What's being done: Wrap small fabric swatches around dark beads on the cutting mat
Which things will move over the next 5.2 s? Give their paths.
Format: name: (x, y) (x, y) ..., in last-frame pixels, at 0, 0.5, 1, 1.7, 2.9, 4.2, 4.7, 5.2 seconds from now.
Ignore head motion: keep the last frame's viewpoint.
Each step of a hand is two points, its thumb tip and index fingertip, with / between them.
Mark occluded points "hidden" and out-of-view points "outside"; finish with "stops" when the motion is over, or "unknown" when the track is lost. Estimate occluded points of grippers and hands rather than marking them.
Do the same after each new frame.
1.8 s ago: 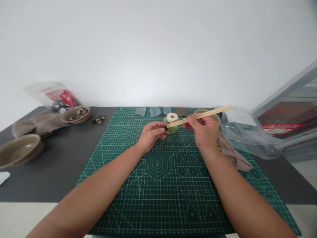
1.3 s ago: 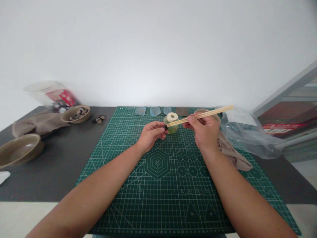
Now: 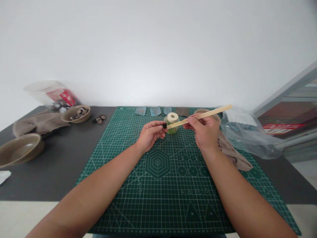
pair of wooden chopsticks: (199, 117) (200, 116) (200, 116) (198, 117) (199, 116) (201, 116) (209, 114) (211, 114)
right hand: (188, 117)/(189, 117) (189, 116)/(191, 116) (189, 117)/(190, 117) (188, 118)/(190, 117) (188, 118)/(189, 117) (191, 116)/(192, 116) (198, 112)/(198, 113) (199, 112)/(198, 113)

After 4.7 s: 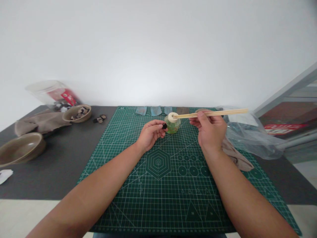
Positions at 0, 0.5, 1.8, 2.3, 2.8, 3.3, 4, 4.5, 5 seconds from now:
pair of wooden chopsticks: (210, 114) (212, 114) (184, 105) (182, 104) (168, 101) (140, 101) stops
glass jar with cream lid: (173, 124) (173, 124) (171, 124) (171, 120) (159, 117) (137, 118) stops
brown cloth: (236, 154) (236, 154) (236, 154) (236, 154) (236, 154) (236, 154) (236, 154) (236, 154) (219, 150)
right hand: (199, 112)/(199, 113) (200, 112)/(199, 112) (171, 117)/(179, 114) (169, 129)/(167, 117) (166, 124)/(158, 114) (160, 113)/(157, 113) (186, 122)/(184, 124) (188, 124)/(185, 125) (223, 153)/(215, 149)

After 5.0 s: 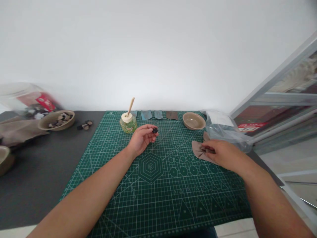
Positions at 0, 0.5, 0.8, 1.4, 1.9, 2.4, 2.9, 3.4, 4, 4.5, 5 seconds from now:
dark bead: (155, 130) (155, 131) (155, 131) (155, 132) (155, 131) (157, 135) (159, 135) (160, 136) stops
brown cloth: (204, 150) (198, 151) (178, 143) (176, 139) (178, 137) (187, 139) stops
left hand: (154, 130)/(156, 128) (154, 131)/(156, 129) (154, 131)/(156, 129) (154, 131)/(156, 129) (154, 131)/(156, 129) (156, 135)/(158, 130) (159, 137)/(160, 133) (160, 139)/(160, 134) stops
right hand: (208, 153)/(201, 149) (197, 144)/(195, 148) (184, 130)/(184, 130) (185, 119)/(180, 122) (181, 125)/(177, 114) (161, 138)/(161, 137) (162, 135)/(160, 137) (163, 137)/(161, 140) (166, 137)/(163, 139) (165, 138)/(162, 140) (165, 139)/(162, 141)

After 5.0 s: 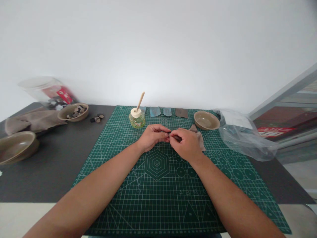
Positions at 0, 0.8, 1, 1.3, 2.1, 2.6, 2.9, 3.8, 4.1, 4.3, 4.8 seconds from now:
brown cloth: (200, 139) (199, 137) (199, 139) (199, 139) (197, 134) (194, 129) (194, 129) (199, 138) (198, 137) (197, 134) (195, 129)

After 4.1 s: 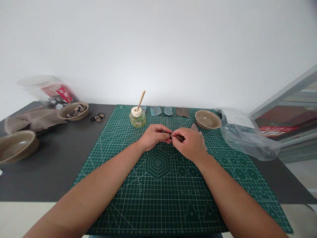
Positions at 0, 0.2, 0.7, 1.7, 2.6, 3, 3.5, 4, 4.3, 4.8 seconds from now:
brown cloth: (200, 136) (198, 133) (197, 129) (200, 132) (201, 133) (202, 136) (203, 137) (200, 132) (178, 142) (178, 142)
left hand: (171, 137)/(171, 133) (170, 135)/(170, 131) (166, 131)/(169, 128) (168, 133)/(170, 128) (171, 137)/(173, 130) (172, 136)/(173, 130) (172, 136)/(173, 132) (172, 135)/(173, 131) (171, 135)/(173, 131) (169, 133)/(173, 129)
right hand: (175, 137)/(172, 139) (176, 138)/(174, 140) (178, 136)/(175, 137) (178, 136)/(176, 138) (178, 133)/(174, 134) (176, 134)/(173, 135) (176, 134)/(173, 135) (177, 133)/(175, 134) stops

